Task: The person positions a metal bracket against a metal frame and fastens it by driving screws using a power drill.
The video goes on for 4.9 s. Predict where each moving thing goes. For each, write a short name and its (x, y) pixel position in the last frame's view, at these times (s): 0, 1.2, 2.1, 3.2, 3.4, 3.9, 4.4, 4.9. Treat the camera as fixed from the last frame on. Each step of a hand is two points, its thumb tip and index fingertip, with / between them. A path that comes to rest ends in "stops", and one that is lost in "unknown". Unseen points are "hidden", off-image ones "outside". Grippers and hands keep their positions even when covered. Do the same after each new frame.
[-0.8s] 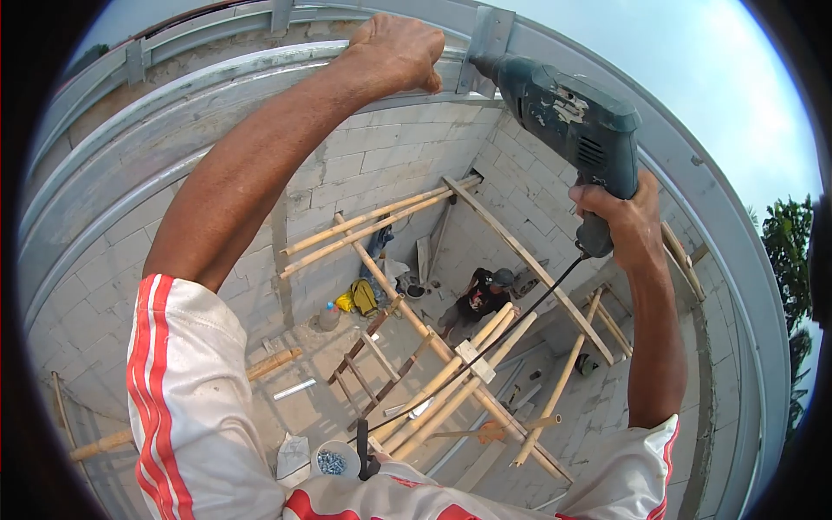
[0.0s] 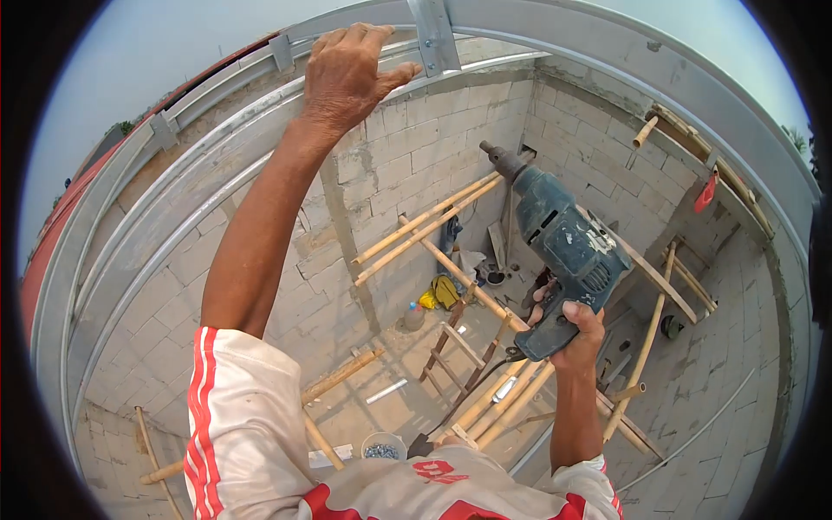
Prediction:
teal corded power drill: (567, 242) (478, 341) (469, 341) (449, 350) (449, 348) (452, 326) (430, 287) (406, 273)
small silver screw: hidden hidden (351, 384) (325, 340) (326, 323) (329, 284) (388, 172) (430, 165)
left hand: (416, 84)/(386, 51) (389, 460)/(388, 461) (353, 391)/(346, 384) (332, 346)/(326, 340) (331, 343)/(329, 334) (337, 315)/(301, 288) (493, 349)/(421, 296) (429, 329)/(413, 290)
right hand: (568, 306)/(559, 272) (490, 377)/(481, 363) (493, 383)/(476, 366) (489, 382)/(460, 360) (489, 381)/(459, 360) (481, 378)/(455, 349) (435, 348)/(449, 315) (425, 361)/(444, 304)

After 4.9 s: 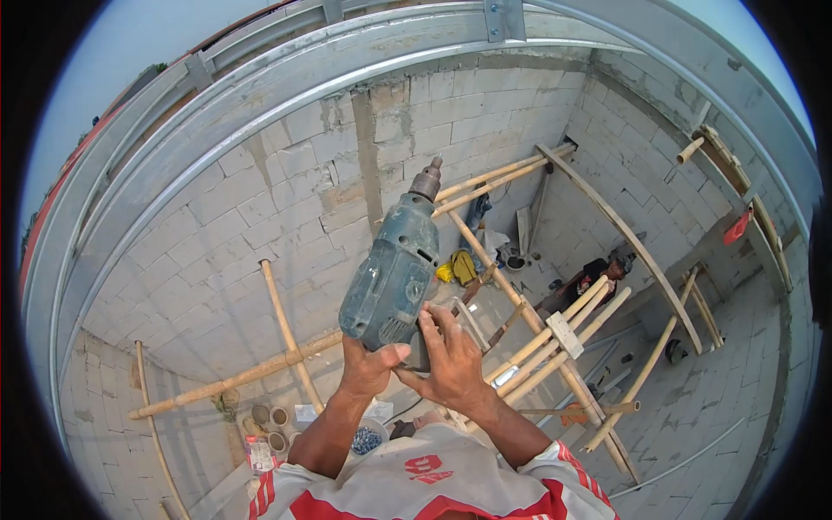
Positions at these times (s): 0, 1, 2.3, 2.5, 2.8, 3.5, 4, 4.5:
teal corded power drill: (393, 276) (360, 104) (404, 27) (404, 24) (405, 8) (381, 5) (384, 5) (395, 2)
left hand: (402, 346)/(397, 296) (327, 174)/(362, 124) (372, 59)/(405, 52) (374, 54)/(405, 49) (368, 32)/(399, 37) (355, 5)/(380, 15) (353, 7)/(379, 16) (353, 13)/(380, 26)
right hand: (400, 369)/(428, 317) (656, 150)/(681, 103) (715, 48)/(727, 38) unknown

